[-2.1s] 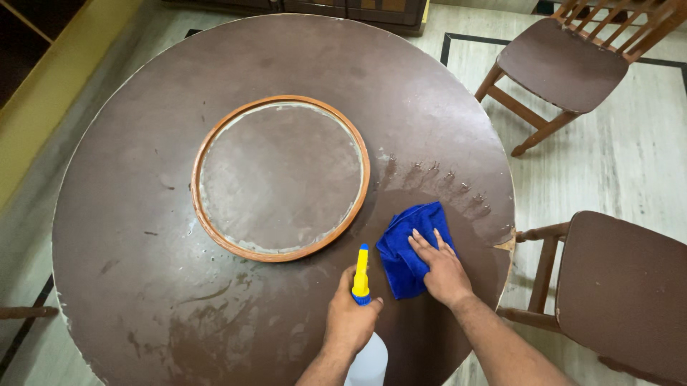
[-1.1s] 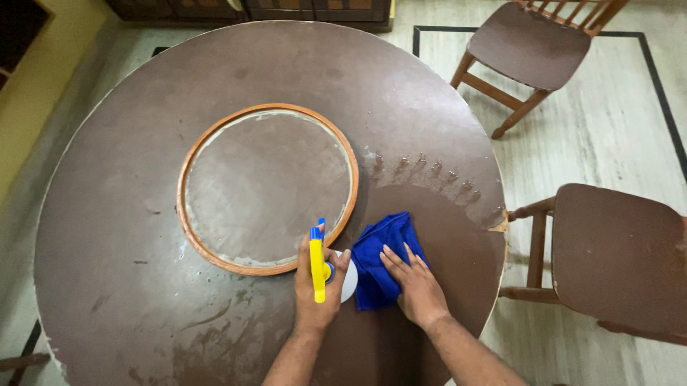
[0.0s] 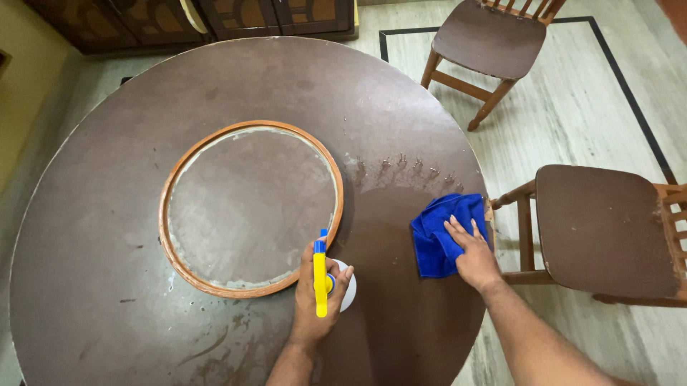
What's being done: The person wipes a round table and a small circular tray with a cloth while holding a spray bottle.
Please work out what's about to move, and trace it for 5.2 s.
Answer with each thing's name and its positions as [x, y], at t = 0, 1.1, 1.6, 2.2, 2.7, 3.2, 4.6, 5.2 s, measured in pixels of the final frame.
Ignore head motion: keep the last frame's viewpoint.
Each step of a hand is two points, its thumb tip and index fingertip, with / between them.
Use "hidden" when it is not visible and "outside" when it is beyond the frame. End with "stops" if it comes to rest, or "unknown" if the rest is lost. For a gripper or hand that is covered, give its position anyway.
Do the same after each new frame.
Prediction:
blue cleaning cloth: [447, 234] [431, 268] [457, 251] [454, 227] [429, 206] [402, 226] [410, 185] [375, 189]
white spray bottle with yellow and blue nozzle: [328, 282] [329, 276] [332, 271] [338, 260] [341, 256] [340, 248] [338, 238] [336, 237]
left hand: [348, 272]/[321, 240] [350, 266]/[321, 234] [350, 260]/[324, 229] [356, 249]/[326, 220] [359, 244]/[327, 217] [357, 237]/[325, 211] [354, 226]/[328, 204] [352, 223]/[323, 202]
right hand: [465, 253]/[444, 221] [455, 297]/[430, 259] [479, 274]/[458, 240] [472, 239]/[450, 213] [449, 219]/[422, 194] [429, 252]/[394, 221] [429, 197]/[402, 177] [398, 200]/[366, 187]

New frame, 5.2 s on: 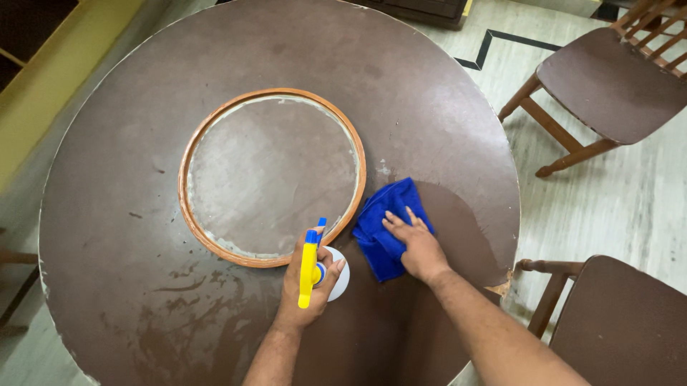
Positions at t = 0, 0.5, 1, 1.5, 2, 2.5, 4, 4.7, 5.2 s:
blue cleaning cloth: [391, 227] [390, 264] [421, 271] [415, 232] [383, 219] [368, 246] [387, 282] [386, 280] [382, 274]
white spray bottle with yellow and blue nozzle: [318, 272] [317, 270] [316, 272] [318, 274] [319, 275] [322, 284] [386, 360] [385, 352] [375, 345]
left hand: [341, 264]/[321, 231] [340, 263]/[319, 230] [339, 264]/[314, 231] [339, 266]/[317, 231] [342, 268]/[321, 232] [345, 276]/[326, 238] [414, 362]/[415, 324] [406, 344]/[403, 306] [397, 326]/[386, 285]
right hand: [409, 249]/[383, 221] [416, 299]/[383, 260] [446, 297]/[419, 259] [430, 254]/[409, 220] [402, 242]/[373, 210] [386, 283]/[357, 249] [384, 316]/[383, 284] [381, 317]/[381, 285] [382, 317]/[377, 287]

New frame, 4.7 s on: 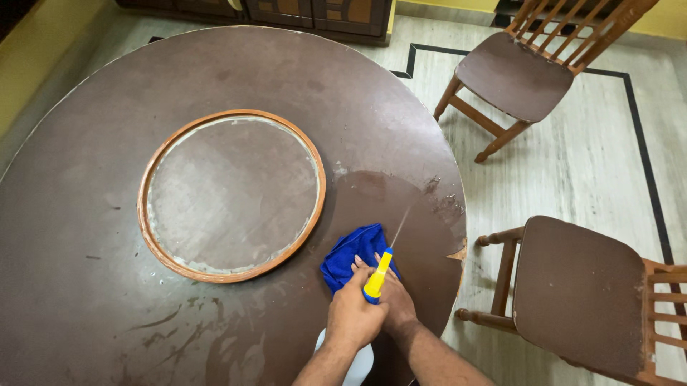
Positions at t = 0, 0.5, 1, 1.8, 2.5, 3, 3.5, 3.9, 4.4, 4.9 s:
blue cleaning cloth: [355, 258] [351, 254] [356, 262] [377, 264] [411, 240] [403, 223] [382, 221] [388, 239] [423, 223] [411, 193]
white spray bottle with yellow and blue nozzle: [364, 316] [353, 310] [338, 303] [316, 274] [307, 256] [309, 253] [312, 251] [315, 240] [318, 232] [322, 229]
left hand: [381, 304]/[373, 272] [370, 287]/[354, 254] [351, 283]/[337, 262] [328, 252]/[302, 230] [326, 238]/[291, 219] [326, 240]/[296, 215] [329, 240]/[299, 211] [332, 230]/[303, 202] [336, 222]/[308, 195] [339, 220]/[310, 193]
right hand: [357, 292]/[352, 264] [358, 293]/[349, 267] [373, 297]/[349, 263] [402, 298]/[377, 255] [426, 258]/[410, 227] [422, 243]/[399, 211] [404, 247]/[377, 215] [414, 266]/[383, 229] [445, 246]/[423, 211] [431, 208]/[406, 181]

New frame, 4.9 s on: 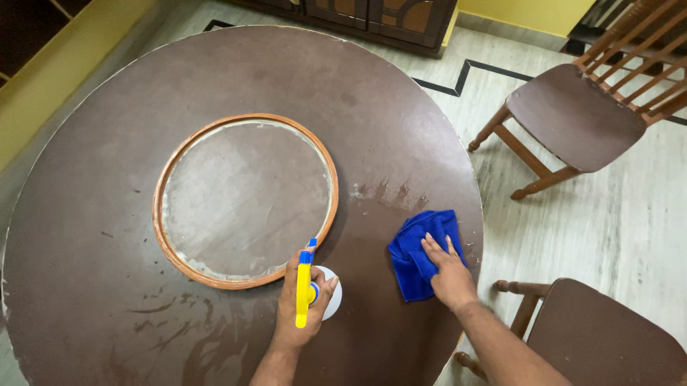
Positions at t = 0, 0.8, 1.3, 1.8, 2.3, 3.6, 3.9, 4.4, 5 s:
blue cleaning cloth: [424, 253] [398, 275] [431, 278] [432, 245] [401, 224] [384, 283] [404, 291] [432, 280] [431, 262]
right hand: [442, 274]/[421, 239] [426, 305]/[392, 268] [456, 304]/[428, 266] [455, 266]/[427, 234] [425, 242]/[394, 216] [406, 314]/[380, 275] [426, 324]/[403, 281] [452, 312]/[433, 269] [446, 281]/[428, 249]

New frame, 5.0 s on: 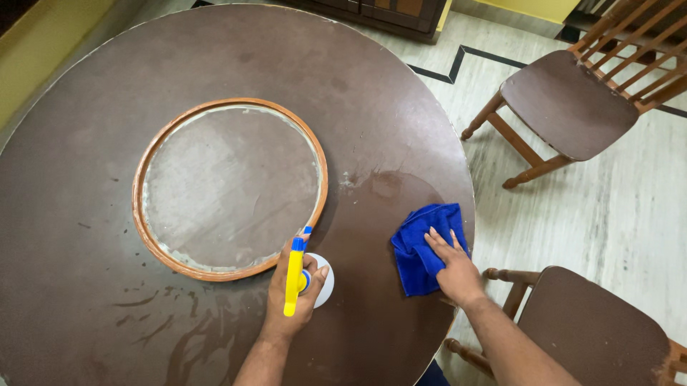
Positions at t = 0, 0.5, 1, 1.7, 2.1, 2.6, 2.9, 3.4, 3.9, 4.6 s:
blue cleaning cloth: [428, 248] [412, 225] [387, 207] [346, 228] [363, 253] [413, 255] [424, 237] [407, 227] stops
white spray bottle with yellow and blue nozzle: [304, 280] [304, 276] [305, 275] [310, 278] [311, 280] [322, 282] [353, 296] [396, 301] [410, 300] [400, 294]
left hand: [324, 272]/[304, 237] [325, 269]/[305, 235] [325, 265]/[303, 232] [330, 269]/[307, 235] [331, 273]/[311, 239] [340, 274]/[319, 238] [370, 287]/[352, 249] [412, 288]/[400, 254] [423, 290]/[415, 258] [413, 278]/[403, 251]
right hand: [443, 266]/[425, 235] [425, 241]/[408, 213] [404, 224]/[378, 198] [373, 252]/[337, 227] [390, 282]/[356, 251] [436, 282]/[411, 245] [444, 259]/[420, 225] [428, 253]/[402, 222] [405, 260]/[401, 221] [420, 255]/[397, 223]

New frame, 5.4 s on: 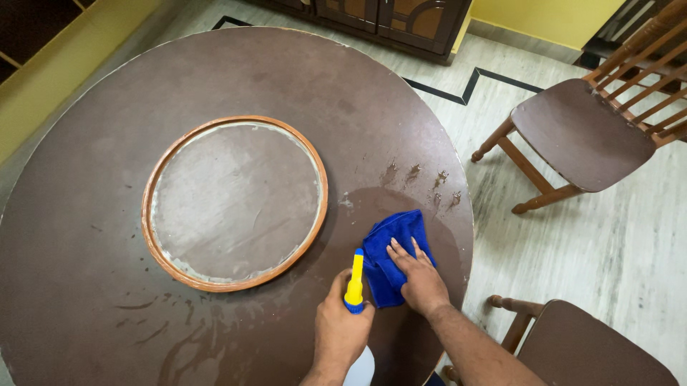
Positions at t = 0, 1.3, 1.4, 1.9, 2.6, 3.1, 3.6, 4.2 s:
blue cleaning cloth: [396, 255] [410, 261] [420, 259] [435, 232] [394, 221] [396, 251] [431, 233] [409, 204]
white spray bottle with yellow and blue nozzle: [354, 321] [312, 259] [313, 258] [314, 260] [320, 256] [318, 252] stops
left hand: [367, 305]/[351, 270] [332, 247]/[301, 221] [332, 246]/[303, 219] [333, 250]/[310, 219] [339, 247]/[313, 217] [336, 241]/[311, 213] stops
right hand: [412, 283]/[388, 247] [416, 279]/[409, 249] [439, 287]/[421, 248] [448, 250]/[433, 221] [417, 243]/[391, 213] [424, 281]/[392, 245] [452, 256]/[425, 222] [430, 219]/[403, 197]

